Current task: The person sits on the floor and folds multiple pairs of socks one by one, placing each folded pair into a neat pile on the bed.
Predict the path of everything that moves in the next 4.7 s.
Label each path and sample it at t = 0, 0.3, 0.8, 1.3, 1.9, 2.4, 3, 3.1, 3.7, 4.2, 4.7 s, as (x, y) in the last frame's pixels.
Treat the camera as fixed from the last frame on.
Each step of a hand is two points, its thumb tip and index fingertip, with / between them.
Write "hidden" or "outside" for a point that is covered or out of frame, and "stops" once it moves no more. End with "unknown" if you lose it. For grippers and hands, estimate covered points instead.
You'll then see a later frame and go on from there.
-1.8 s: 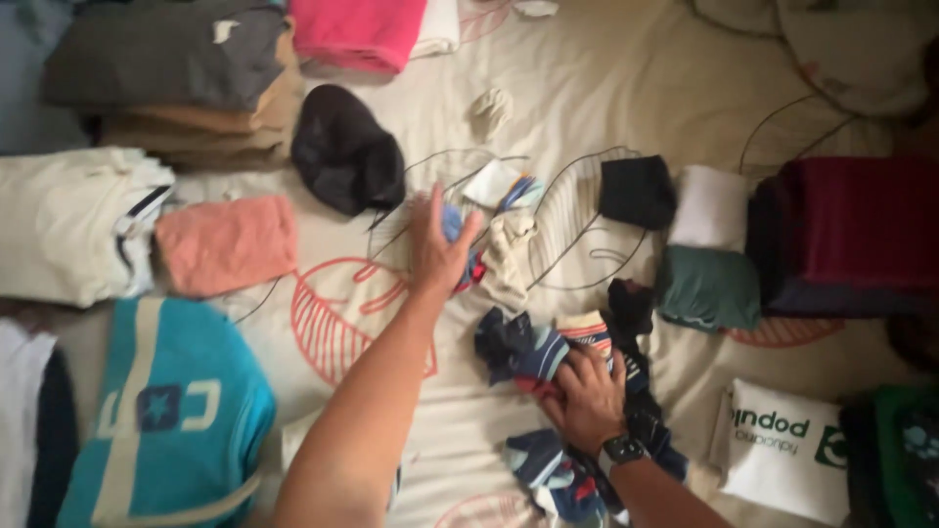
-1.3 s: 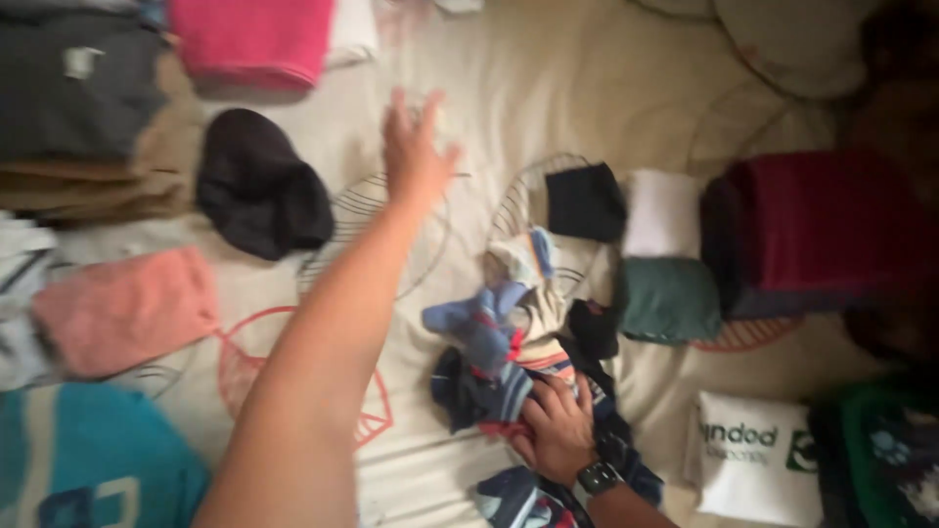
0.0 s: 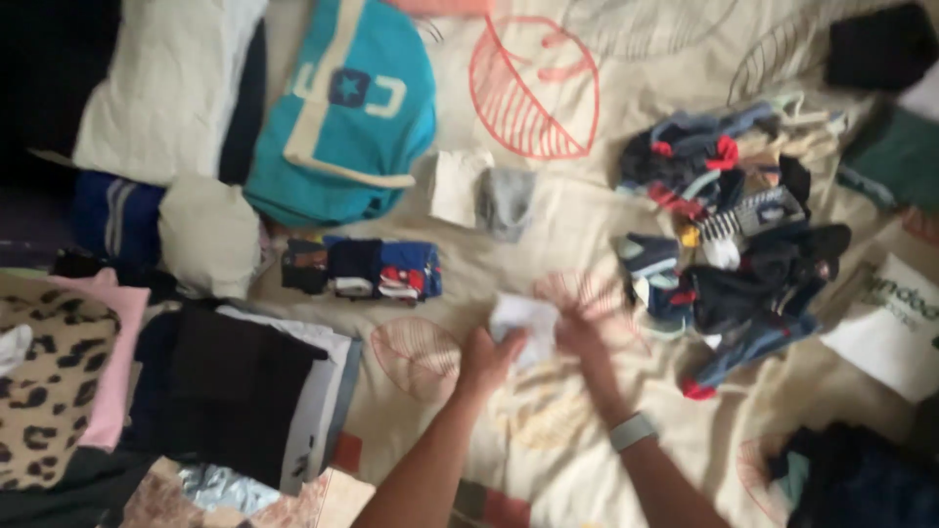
folded white and grey socks: (524, 326) (523, 302) (478, 111) (484, 127) stops
blue sock with red toe and heel: (693, 153) (693, 153) (693, 153) (693, 153) (670, 122) (594, 329) (596, 375) (599, 384) (619, 402) (599, 401) (597, 396)
left hand: (526, 332)/(517, 345) (496, 292)/(499, 289) (517, 325)/(502, 352) (528, 336)/(513, 366) (696, 120)/(699, 113) (596, 343)/(590, 323) (601, 361)/(592, 349) (590, 362)/(585, 349) (591, 400)/(580, 388) (573, 378)/(562, 378) (590, 397)/(575, 396)
right hand: (570, 335)/(567, 316) (531, 305)/(526, 303) (481, 120)/(486, 112) (651, 293)/(660, 288) (669, 349)/(689, 326) (681, 355)/(685, 328) (620, 388)/(619, 378) (618, 404)/(615, 392) (661, 414)/(677, 413) (629, 381)/(631, 380) (633, 383)/(634, 380)

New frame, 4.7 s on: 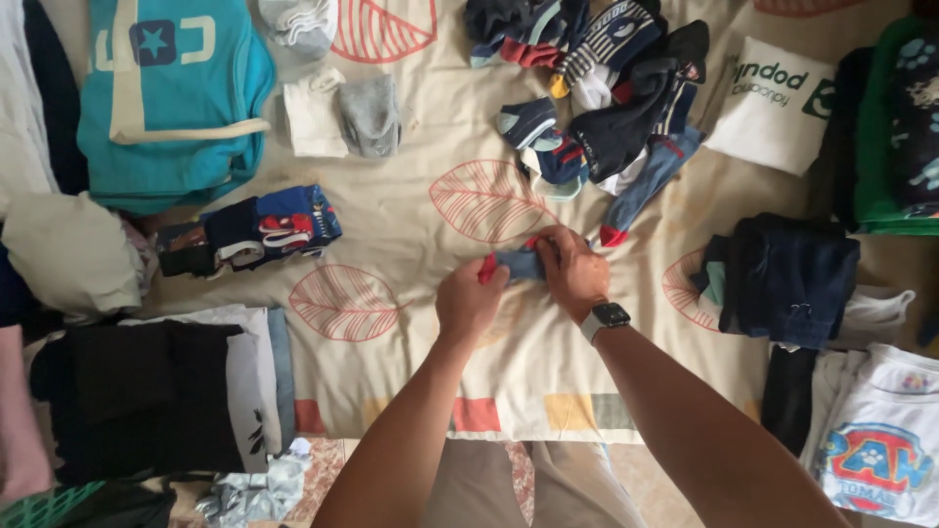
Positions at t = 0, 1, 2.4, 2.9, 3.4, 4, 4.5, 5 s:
blue sock with red toe and heel: (518, 265) (521, 269) (520, 272) (549, 269) (571, 265) stops
blue sock with red toe and heel: (648, 185) (648, 185) (648, 185) (648, 185) (594, 236) (613, 264) (565, 307) (583, 308)
left hand: (505, 267)/(494, 273) (466, 272)/(464, 272) (457, 267)/(463, 269) (503, 290)/(506, 270) (590, 206)/(614, 232) (589, 286)/(587, 283) (541, 298)/(523, 303) (529, 322)/(528, 322)
right hand: (541, 239)/(543, 236) (517, 288)/(524, 233) (511, 289)/(524, 259) (535, 282)/(542, 251) (608, 267)/(601, 261) (651, 258)/(641, 249) (628, 313)/(649, 299) (636, 294)/(644, 289)

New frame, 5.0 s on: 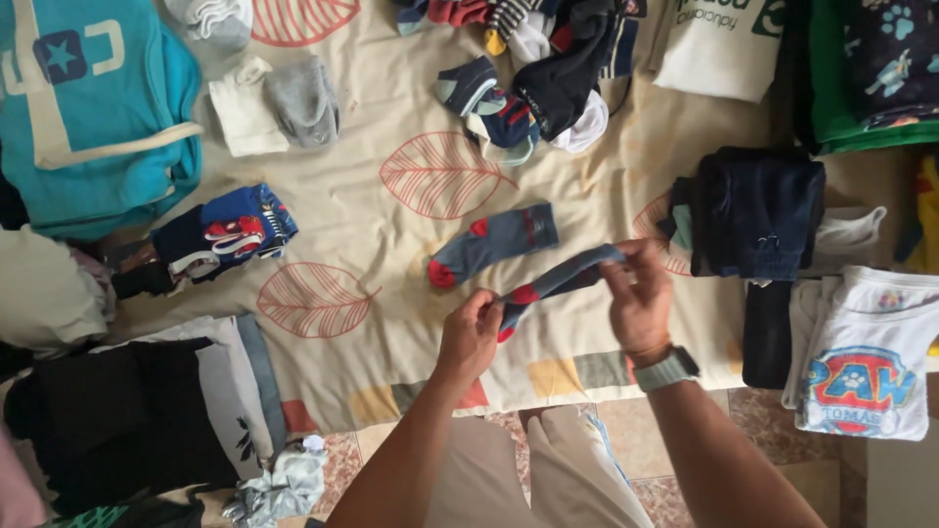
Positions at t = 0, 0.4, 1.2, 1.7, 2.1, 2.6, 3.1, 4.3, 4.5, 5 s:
blue sock with red toe and heel: (491, 243) (491, 243) (491, 243) (491, 243) (491, 243) (491, 243) (491, 243) (471, 249) (483, 249) (492, 247)
blue sock with red toe and heel: (558, 280) (561, 289) (563, 280) (573, 276) (584, 269) (594, 270) (572, 279) (499, 237) (503, 237) (508, 234)
left hand: (500, 304)/(500, 303) (490, 291)/(499, 298) (492, 284)/(494, 301) (531, 296)/(520, 292) (543, 284)/(538, 283) (549, 291)/(547, 288) (527, 288)/(520, 286) (460, 264)/(444, 247) (455, 263)/(450, 250) (468, 273)/(469, 261)
right hand: (601, 262)/(609, 255) (628, 258)/(622, 253) (606, 282)/(625, 209) (561, 313)/(554, 306) (551, 305)/(549, 296) (555, 304)/(556, 303) (557, 329)/(551, 333) (533, 246)/(544, 235) (501, 245)/(501, 224) (509, 233)/(507, 204)

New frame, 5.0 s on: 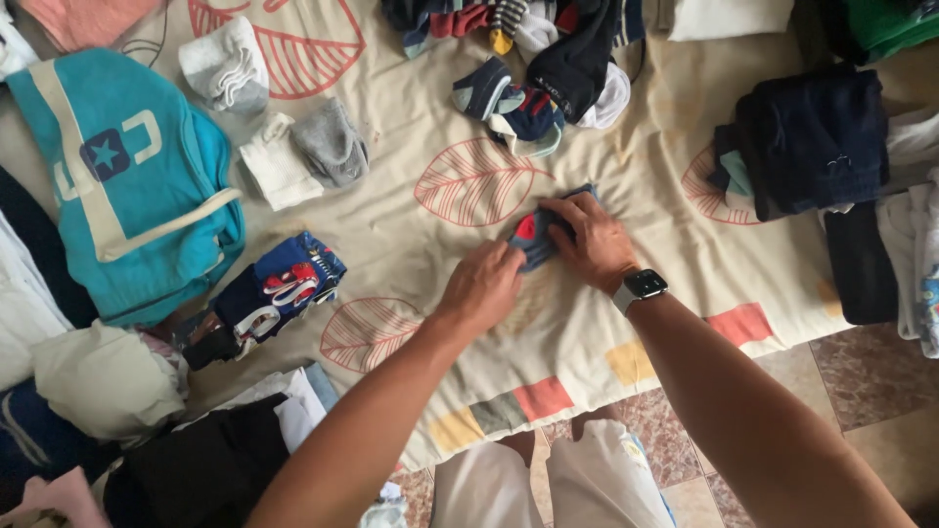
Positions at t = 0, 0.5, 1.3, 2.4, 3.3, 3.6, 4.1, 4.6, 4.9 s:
blue sock with red toe and heel: (546, 232) (565, 226) (565, 228) (462, 191) outside outside outside stops
blue sock with red toe and heel: (550, 229) (569, 223) (568, 228) (464, 192) outside outside outside stops
light blue cartoon sock: hidden hidden hidden outside outside outside outside outside (490, 150)
left hand: (518, 275)/(516, 263) (514, 275)/(528, 261) (559, 221)/(554, 204) (450, 183)/(460, 191) (412, 213)/(423, 236) (412, 212)/(420, 239) (426, 209)/(427, 247) (430, 211)/(427, 249) (437, 200)/(441, 201)
right hand: (551, 228)/(543, 200) (550, 276)/(550, 243) (548, 277)/(561, 249) (478, 221)/(477, 210) outside outside (481, 5)/(472, 0) outside (495, 189)/(482, 193)

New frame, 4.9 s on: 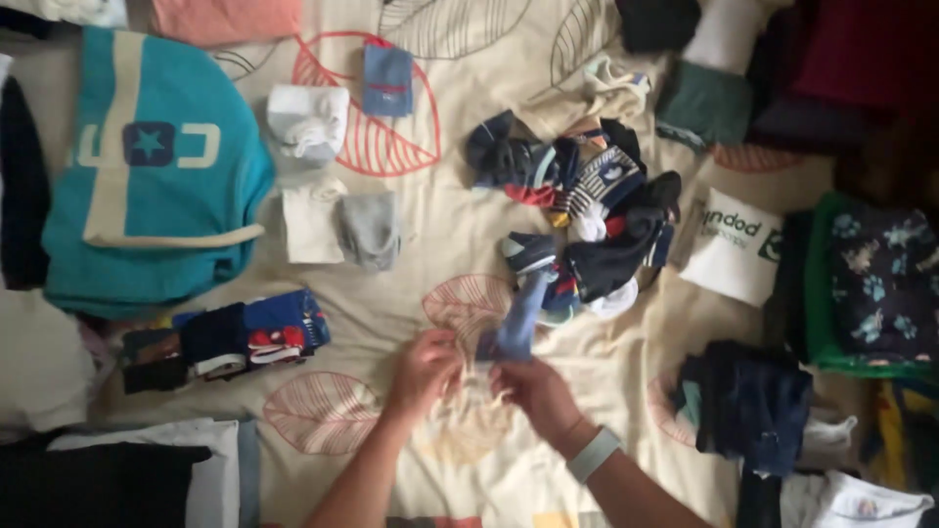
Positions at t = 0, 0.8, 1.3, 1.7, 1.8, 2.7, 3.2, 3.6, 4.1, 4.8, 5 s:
light blue cartoon sock: (516, 323) (506, 416) (516, 389) (504, 378) (505, 375) (496, 370) stops
light blue cartoon sock: hidden hidden hidden hidden hidden hidden hidden hidden hidden (623, 261) (581, 365)
navy and white striped sock: (597, 180) (597, 180) (597, 180) (597, 180) (597, 180) (590, 196) (601, 168) (659, 194) stops
long white sock: (615, 299) (615, 299) (615, 299) (615, 299) (615, 299) (615, 299) (596, 262) (615, 221) stops
black sock: (616, 249) (616, 249) (616, 249) (616, 249) (616, 249) (594, 270) (630, 224) (644, 252) stops
left hand: (458, 349)/(457, 348) (506, 470)/(513, 472) (486, 390)/(470, 382) (465, 367)/(450, 364) (464, 369)/(447, 370) (463, 372)/(447, 366) (461, 366)/(447, 361) (460, 364)/(447, 362) (460, 366)/(446, 363) (458, 364)/(442, 366) (457, 367)/(446, 349)
right hand: (514, 364)/(502, 362) (517, 372)/(511, 349) (540, 385)/(556, 364) (580, 358)/(587, 350) (619, 298)/(662, 273) (601, 253)/(615, 198) (689, 175)/(672, 156) (537, 322)/(534, 310) (578, 183)/(590, 151) (680, 211)/(645, 230) (623, 349)/(593, 329)

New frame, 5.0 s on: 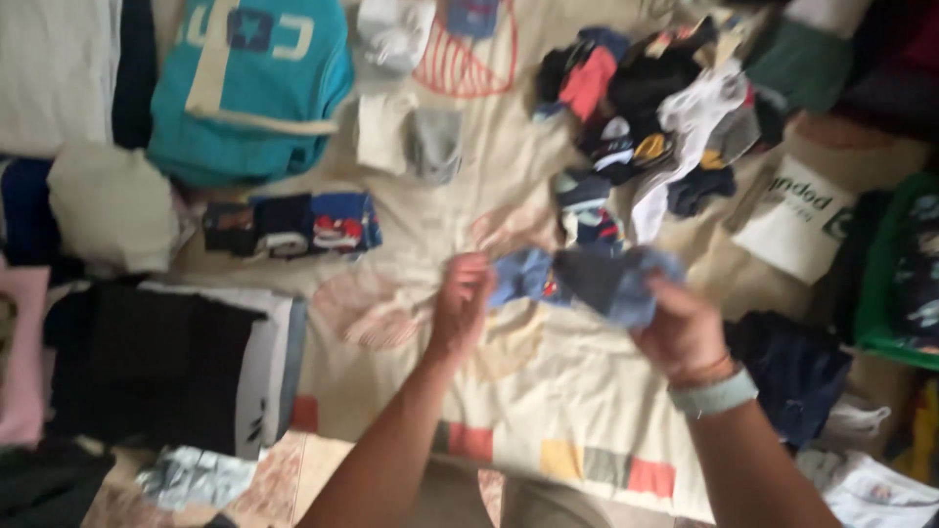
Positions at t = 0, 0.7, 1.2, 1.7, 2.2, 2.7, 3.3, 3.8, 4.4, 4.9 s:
light blue cartoon sock: (521, 277) (521, 277) (521, 277) (519, 286) (515, 296) (486, 298) (519, 318) (514, 289) (478, 5) outside
light blue cartoon sock: (616, 283) (523, 348) (526, 329) (519, 292) (515, 299) (486, 298) (519, 318) (513, 289) (478, 3) outside
left hand: (492, 273)/(484, 258) (464, 400)/(474, 398) (504, 356)/(496, 348) (488, 311)/(467, 291) (483, 302)/(473, 304) (469, 285)/(457, 271) (517, 328)/(519, 308) (528, 323)/(520, 291) (474, 9)/outside (491, 15)/(472, 2)
right hand: (662, 275)/(635, 253) (590, 383)/(572, 383) (572, 315)/(573, 316) (562, 285)/(577, 271) (553, 290)/(573, 265) (523, 283)/(499, 293) (532, 308)/(539, 296) (528, 289)/(524, 285) (520, 237)/(525, 261) (517, 245)/(521, 271)

